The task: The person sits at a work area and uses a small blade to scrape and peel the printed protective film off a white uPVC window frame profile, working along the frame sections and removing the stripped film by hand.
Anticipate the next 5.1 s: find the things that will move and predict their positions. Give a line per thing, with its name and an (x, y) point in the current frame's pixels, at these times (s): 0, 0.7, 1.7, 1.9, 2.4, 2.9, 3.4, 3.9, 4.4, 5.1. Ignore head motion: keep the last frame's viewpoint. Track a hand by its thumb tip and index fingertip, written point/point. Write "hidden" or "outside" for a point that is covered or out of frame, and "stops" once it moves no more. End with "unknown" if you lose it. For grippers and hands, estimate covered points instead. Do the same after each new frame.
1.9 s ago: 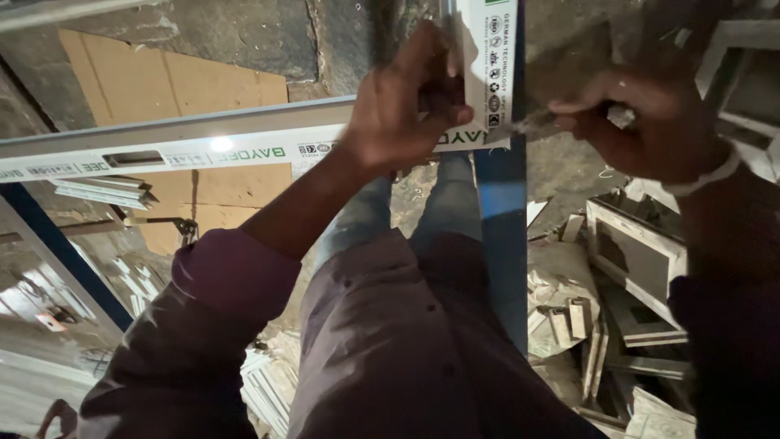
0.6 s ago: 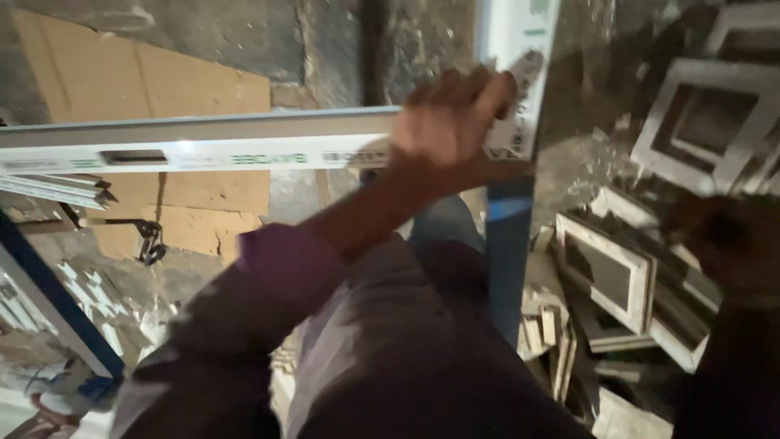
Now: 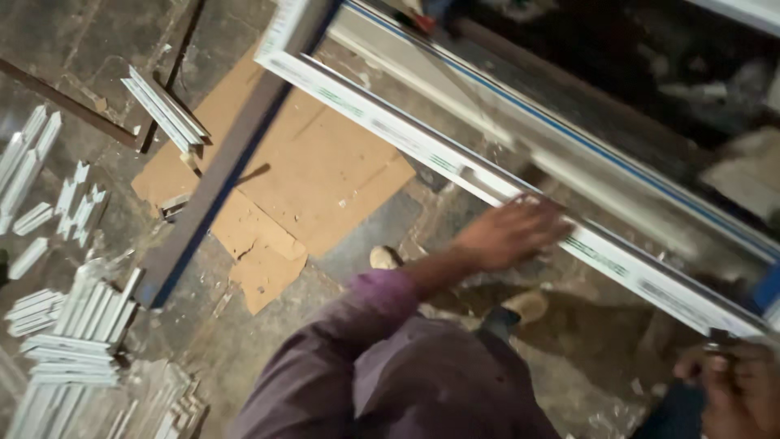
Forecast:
white uPVC window frame: (445, 161) (445, 161) (503, 193) (498, 194) (494, 196) (493, 200) (498, 190) (503, 194) (497, 195) (497, 188)
small metal scraper blade: (719, 341) (340, 137) (308, 55) (308, 54) (310, 58) (308, 59) (304, 52) (301, 54) (300, 59) (295, 62)
left hand: (543, 259)/(575, 227) (287, 58)/(293, 43) (306, 48)/(306, 46) (298, 49)/(305, 44) (288, 58)/(299, 47) (294, 55)/(295, 47) (277, 67)/(297, 44) (280, 72)/(297, 54) (282, 65)/(296, 52) (281, 58)/(288, 51)
right hand: (704, 342)/(697, 356) (344, 140)/(345, 149) (304, 60)/(311, 57) (305, 64)/(312, 62) (308, 68)/(317, 71) (303, 68)/(310, 67) (302, 60)/(308, 62) (298, 58)/(303, 59) (298, 66)/(302, 67) (285, 73)/(305, 56)

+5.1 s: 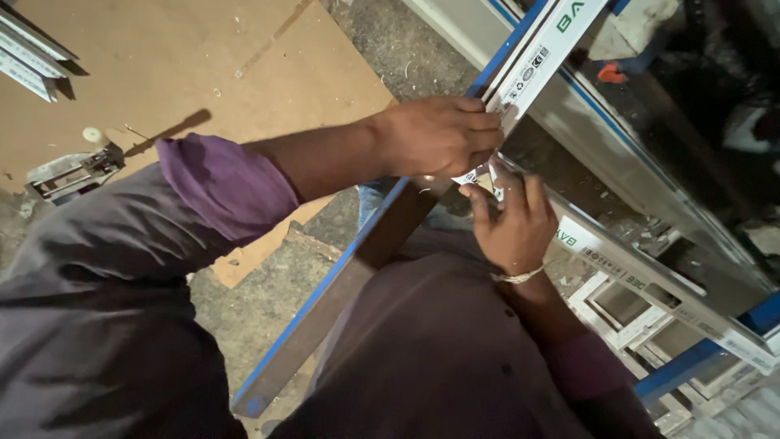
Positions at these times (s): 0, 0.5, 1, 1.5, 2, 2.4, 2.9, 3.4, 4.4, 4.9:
white uPVC window frame: (615, 262) (611, 259) (610, 258) (612, 255) (611, 254) (610, 256) (598, 244) (585, 235) (589, 243) (596, 252)
small metal scraper blade: (484, 179) (482, 180) (472, 177) (464, 171) (463, 174) (460, 173) (459, 173) (454, 174) (447, 168) (475, 158)
left hand: (453, 162)/(463, 153) (447, 159)/(467, 148) (444, 156)/(458, 147) (431, 156)/(452, 142) (440, 155)/(448, 145) (425, 154)/(445, 145) (434, 157)/(457, 145) (434, 153)/(458, 141) (432, 164)/(457, 145) (432, 170)/(432, 159)
right hand: (464, 187)/(495, 169) (465, 182)/(483, 178) (464, 184)/(478, 178) (461, 180)/(470, 177) (456, 188)/(469, 165) (453, 192)/(461, 174) (449, 196)/(461, 171) (439, 178)/(462, 171) (436, 180)/(458, 174) (490, 166)/(503, 177)

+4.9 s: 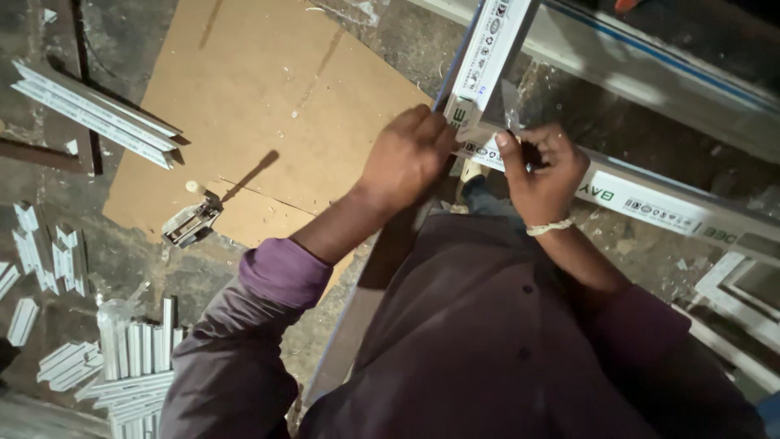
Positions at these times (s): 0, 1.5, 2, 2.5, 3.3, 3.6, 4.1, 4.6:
white uPVC window frame: (646, 201) (594, 183) (598, 187) (589, 184) (582, 178) stops
small metal scraper blade: (487, 130) (468, 149) (462, 152) (460, 151) (462, 152) (459, 154) (456, 158) (447, 157)
left hand: (444, 151)/(441, 140) (441, 140)/(450, 125) (438, 129)/(459, 123) (434, 135)/(460, 123) (447, 126)/(459, 122) (446, 126)/(457, 121) (444, 131)/(453, 128) (434, 137)/(451, 128)
right hand: (504, 134)/(523, 143) (464, 163)/(475, 147) (461, 166)/(467, 156) (457, 165)/(467, 159) (460, 170)/(469, 157) (456, 173)/(467, 160) (455, 171)/(462, 165) (450, 174)/(456, 162)

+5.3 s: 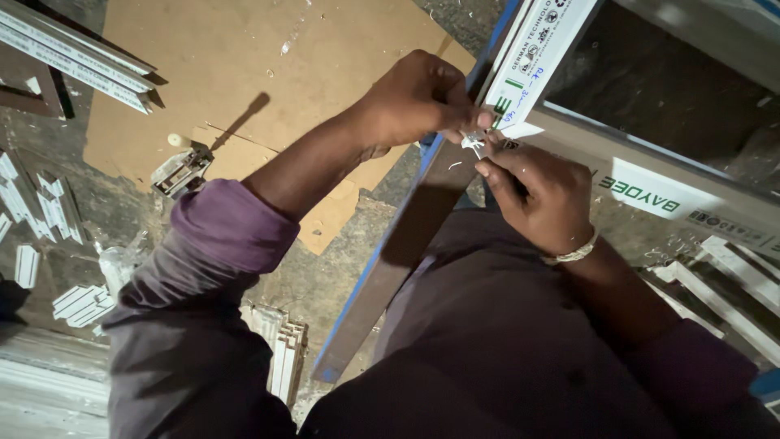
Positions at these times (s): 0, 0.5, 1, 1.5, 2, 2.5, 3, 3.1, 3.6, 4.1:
white uPVC window frame: (646, 185) (646, 185) (635, 177) (586, 152) (620, 179) (584, 148) outside outside outside outside
small metal scraper blade: (480, 146) (470, 162) (764, 183) (569, 105) (531, 88) (539, 82) (553, 95) (550, 96) (548, 101) (551, 90)
left hand: (489, 117)/(447, 124) (436, 127)/(446, 122) (498, 127)/(469, 117) (462, 117)/(470, 102) (501, 81)/(487, 77) (525, 71)/(506, 39) (526, 79)/(500, 64) (528, 77)/(498, 66) (529, 71)/(502, 66) (533, 68)/(510, 56)
right hand: (481, 168)/(494, 157) (471, 184)/(477, 174) (738, 197)/(720, 204) (606, 110)/(612, 99) (552, 80)/(553, 75) (550, 89)/(566, 74) (546, 112)/(575, 103) (549, 114)/(574, 106) (542, 124)/(569, 115) (557, 107)/(576, 96)

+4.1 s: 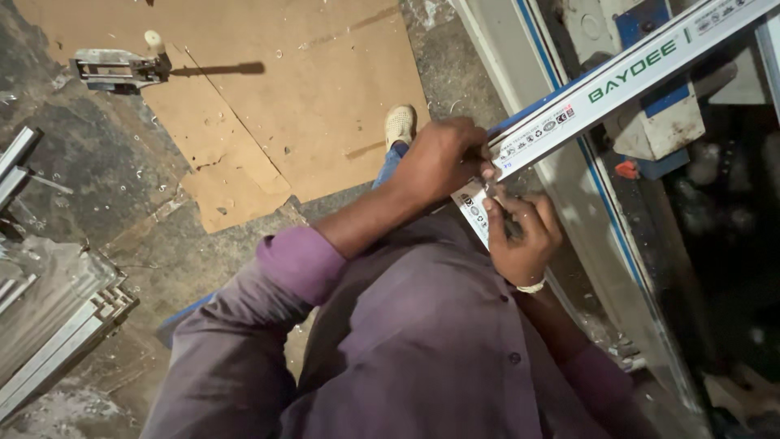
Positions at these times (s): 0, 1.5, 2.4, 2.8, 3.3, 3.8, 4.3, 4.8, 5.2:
white uPVC window frame: (579, 110) (584, 108) (585, 105) (545, 298) (528, 303) (441, 122) (505, 264) (697, 139) hidden
small metal scraper blade: (491, 189) (487, 189) (618, 246) hidden hidden hidden hidden hidden hidden
left hand: (488, 171)/(479, 155) (488, 173)/(478, 129) (418, 191)/(417, 182) (453, 230)/(428, 222) (503, 277)/(510, 257) (369, 305)/(379, 269) (346, 327)/(356, 272) (369, 307)/(376, 248) outside
right hand: (490, 201)/(502, 201) (485, 202)/(496, 200) (606, 267)/(611, 263) (715, 274)/outside outside (721, 394)/outside outside outside outside

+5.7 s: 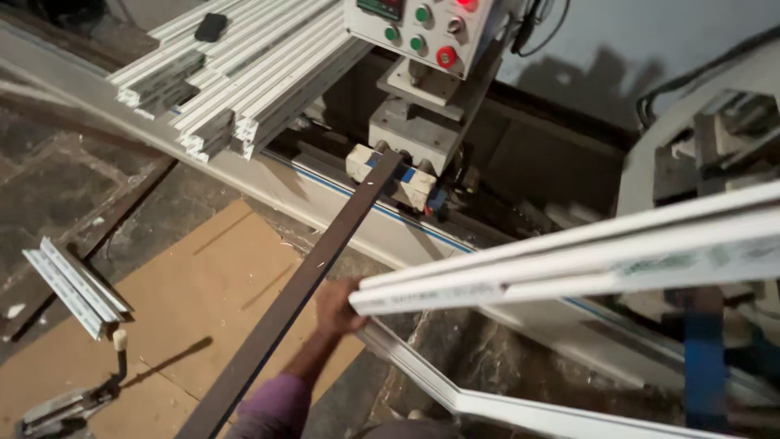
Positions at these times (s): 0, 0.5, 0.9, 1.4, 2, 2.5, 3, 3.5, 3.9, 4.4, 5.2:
white uPVC window frame: (561, 262) (582, 219) (518, 220) (531, 189) (535, 200) (535, 200) (500, 355) (507, 369) (501, 375) stops
left hand: (374, 299)/(369, 272) (393, 194)/(382, 159) (406, 180)/(401, 156) (452, 197)/(457, 186) (468, 280)/(476, 265) (671, 438)/(673, 403) outside/(701, 416) outside/(683, 424) (681, 424)/(683, 412) (680, 430)/(680, 422) (689, 422)/(680, 415)
right hand: (657, 354)/(659, 363) outside outside/(584, 430) (614, 377)/(588, 376) outside (722, 432)/(723, 426) (712, 430)/(720, 424) (707, 437)/(702, 424) (704, 438)/(702, 432) (703, 433)/(708, 429) (706, 438)/(711, 435)

